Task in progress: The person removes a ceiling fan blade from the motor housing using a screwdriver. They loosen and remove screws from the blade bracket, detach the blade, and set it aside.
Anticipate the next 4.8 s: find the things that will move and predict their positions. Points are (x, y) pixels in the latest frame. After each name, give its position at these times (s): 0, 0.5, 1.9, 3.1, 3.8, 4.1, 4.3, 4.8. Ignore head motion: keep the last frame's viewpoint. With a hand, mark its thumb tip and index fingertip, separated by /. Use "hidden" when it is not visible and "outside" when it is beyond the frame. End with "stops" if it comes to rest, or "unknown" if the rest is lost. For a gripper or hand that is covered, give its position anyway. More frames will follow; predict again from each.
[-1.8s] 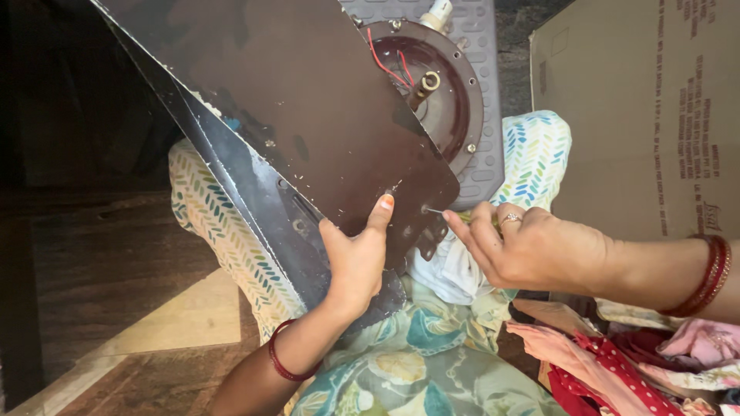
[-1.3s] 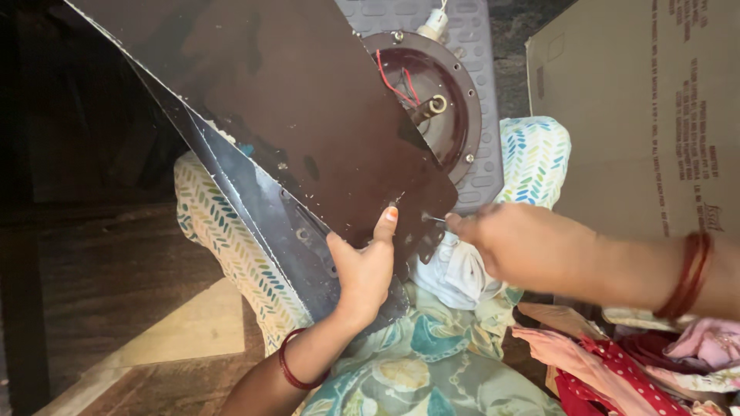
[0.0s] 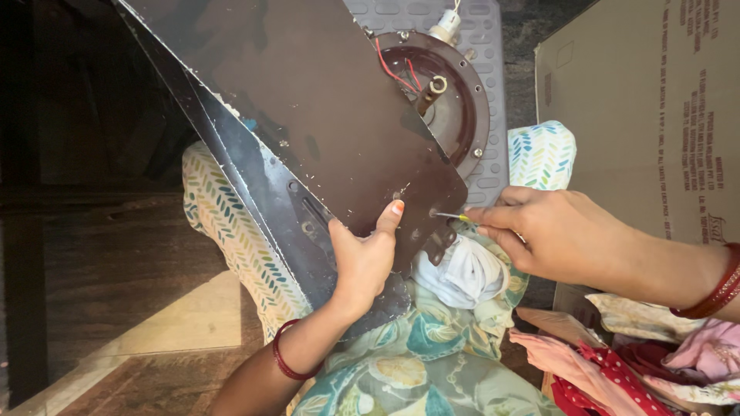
yellow-handled screwdriver: (462, 217) (450, 221) (488, 211) (566, 284) (463, 362) (559, 351) (574, 325) (548, 342)
brown fan blade with attached bracket: (303, 104) (300, 104) (319, 104) (271, 113) (283, 103) (284, 98) (286, 95) (271, 133)
left hand: (396, 202)/(381, 198) (396, 203)/(386, 194) (384, 215)/(374, 202) (291, 299)/(312, 150) (312, 191)/(373, 77) (285, 181)/(348, 51) (287, 180)/(350, 56) (296, 198)/(370, 121)
right hand: (491, 240)/(463, 215) (502, 256)/(463, 216) (499, 228)/(474, 221) (530, 273)/(537, 258) (457, 332)/(471, 302) (523, 320)/(539, 289) (534, 325)/(553, 272) (527, 297)/(519, 278)

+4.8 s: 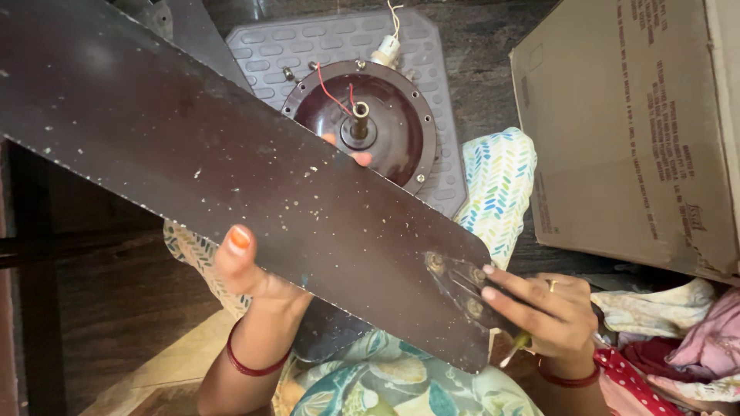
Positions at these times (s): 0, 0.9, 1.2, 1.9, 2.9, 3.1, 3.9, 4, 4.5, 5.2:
yellow-handled screwdriver: (519, 343) (469, 266) (458, 262) (442, 244) (454, 243) (452, 242) (460, 247) (458, 247) (444, 236) (554, 262)
brown fan blade with attached bracket: (225, 168) (235, 146) (228, 140) (221, 163) (226, 164) (230, 171) (233, 184) (233, 180) (235, 183) (258, 171)
left hand: (241, 227)/(312, 149) (288, 205)/(330, 130) (313, 225)/(334, 128) (293, 232)/(303, 124) (281, 227)/(286, 121) (283, 229)/(294, 115) (303, 243)/(308, 125) (306, 241)/(310, 125) (314, 246)/(306, 128) (316, 235)/(344, 123)
right hand: (498, 299)/(486, 281) (480, 296)/(477, 262) (469, 293)/(465, 262) (458, 279)/(447, 246) (473, 273)/(467, 249) (470, 270)/(466, 245) (476, 281)/(461, 245) (472, 278)/(459, 244) (459, 266)/(451, 236) (535, 262)/(556, 239)

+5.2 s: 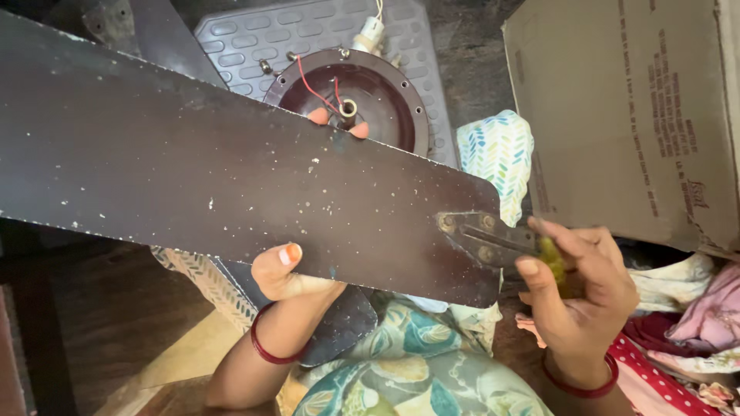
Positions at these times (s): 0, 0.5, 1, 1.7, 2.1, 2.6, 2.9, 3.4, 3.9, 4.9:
yellow-handled screwdriver: (550, 257) (509, 307) (525, 294) (554, 211) (545, 182) (623, 194) (637, 189) (621, 194) (602, 202) (603, 219)
brown fan blade with attached bracket: (231, 179) (227, 204) (229, 211) (254, 121) (273, 118) (505, 87) (530, 78) (520, 75) (488, 81) (466, 74)
brown fan blade without bracket: (338, 324) (338, 324) (338, 324) (338, 324) (338, 324) (338, 324) (338, 324) (338, 324) (338, 324) (213, 229)
triangular metal blade bracket: hidden hidden hidden hidden hidden (273, 261) (273, 261) (277, 245) (223, 232) (169, 200)
left hand: (295, 245)/(324, 122) (286, 244)/(310, 147) (232, 235)/(282, 168) (285, 184)/(225, 157) (281, 174)/(209, 145) (265, 238)/(231, 231) (318, 253)/(234, 243) (314, 246)/(265, 244) (233, 214)/(223, 211) (218, 182)/(202, 192)
right hand: (531, 257)/(552, 233) (471, 331)/(493, 264) (489, 276)/(494, 260) (562, 215)/(531, 207) (520, 222)/(493, 192) (586, 216)/(569, 199) (598, 205)/(583, 177) (587, 209)/(574, 185) (569, 218)/(551, 202) (576, 239)/(558, 216)

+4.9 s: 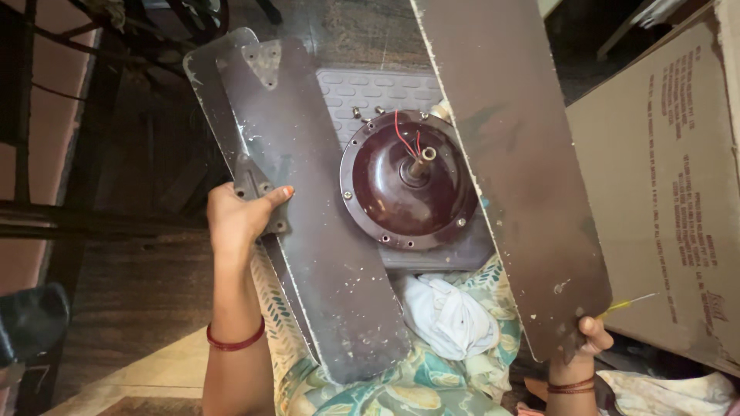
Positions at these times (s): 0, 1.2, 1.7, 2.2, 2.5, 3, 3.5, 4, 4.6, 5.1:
yellow-handled screwdriver: (619, 305) (697, 361) (627, 294) (583, 235) (584, 231) (633, 234) (610, 276) (594, 291) (573, 275) (557, 261)
brown fan blade with attached bracket: (515, 150) (484, 301) (435, 299) (408, 264) (416, 269) (616, 245) stops
brown fan blade without bracket: (312, 214) (269, 139) (286, 134) (307, 128) (423, 135) (417, 237) (410, 277) (413, 271) (403, 265) (403, 270)
triangular metal blade bracket: (257, 191) (184, 82) (248, 74) (315, 66) (358, 60) (409, 168) (437, 215) (492, 276) (497, 257) (519, 267)
left hand: (288, 189)/(270, 195) (233, 82)/(200, 49) unknown
right hand: (591, 320)/(575, 295) (684, 362)/(670, 328) (615, 313)/(597, 282) (570, 260)/(548, 242) (556, 245)/(548, 244) (646, 218)/(597, 206) (573, 273)/(563, 268) (562, 284)/(548, 278) (554, 255)/(548, 266) (544, 246)/(538, 258)

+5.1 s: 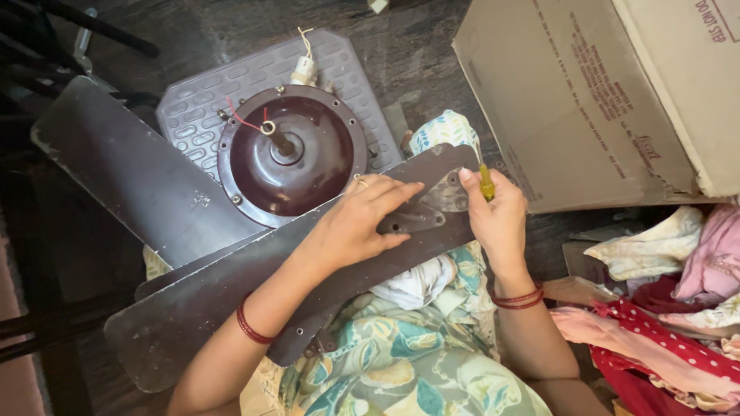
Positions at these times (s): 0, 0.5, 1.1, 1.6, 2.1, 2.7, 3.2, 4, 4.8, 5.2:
yellow-handled screwdriver: (486, 180) (555, 246) (512, 227) (503, 245) (458, 293) (574, 237) (541, 232) (521, 236) (533, 235) (556, 231)
brown fan blade without bracket: (301, 272) (341, 293) (309, 278) (303, 280) stops
triangular metal blade bracket: (410, 218) (379, 246) (385, 229) (412, 221) (431, 221) (497, 219) (467, 232) (465, 227) (467, 230) (484, 245)
left hand: (401, 241)/(416, 185) (364, 272)/(375, 224) (377, 254)/(380, 206) (421, 171)/(450, 209) (428, 175)/(452, 207) (417, 304)/(414, 192) (416, 307)/(412, 199) (421, 302)/(442, 233) (414, 304)/(433, 210) (410, 306)/(422, 204)
right hand: (465, 172)/(470, 184) (523, 238)/(513, 250) (486, 222)/(479, 233) (488, 226)/(485, 219) (436, 263)/(453, 245) (546, 221)/(546, 229) (509, 226)/(506, 228) (501, 215)/(508, 210) (500, 227)/(505, 214) (525, 241)/(518, 223)

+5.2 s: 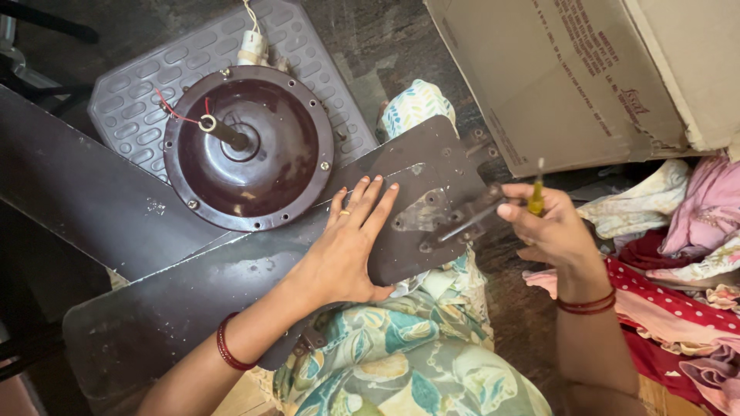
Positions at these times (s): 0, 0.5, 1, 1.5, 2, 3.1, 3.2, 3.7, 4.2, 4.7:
yellow-handled screwdriver: (536, 198) (564, 176) (579, 176) (542, 205) (501, 236) (491, 254) (484, 260) (505, 262) (473, 192) (490, 181)
brown fan blade without bracket: (268, 281) (268, 279) (272, 284) (267, 290) (267, 291) (265, 292) (265, 292) (237, 309) (222, 258) (258, 253)
triangular metal blade bracket: (465, 220) (497, 180) (529, 144) (471, 221) (439, 222) (441, 229) (439, 229) (436, 240) (462, 240) (486, 239)
left hand: (391, 293)/(391, 185) (373, 279)/(386, 208) (377, 289)/(405, 248) (378, 303)/(402, 264) (378, 305)/(398, 266) (377, 298)/(395, 266) (378, 297)/(396, 266) (352, 309)/(392, 267) (333, 220)/(373, 202) (340, 208)/(348, 217)
right hand: (506, 211)/(498, 192) (530, 182)/(543, 165) (542, 177)/(565, 150) (524, 212)/(514, 212) (483, 221)/(482, 219) (475, 236)/(466, 223) (467, 235)/(457, 227) (481, 241)/(462, 234) (444, 222)/(473, 224) (460, 228)/(475, 219)

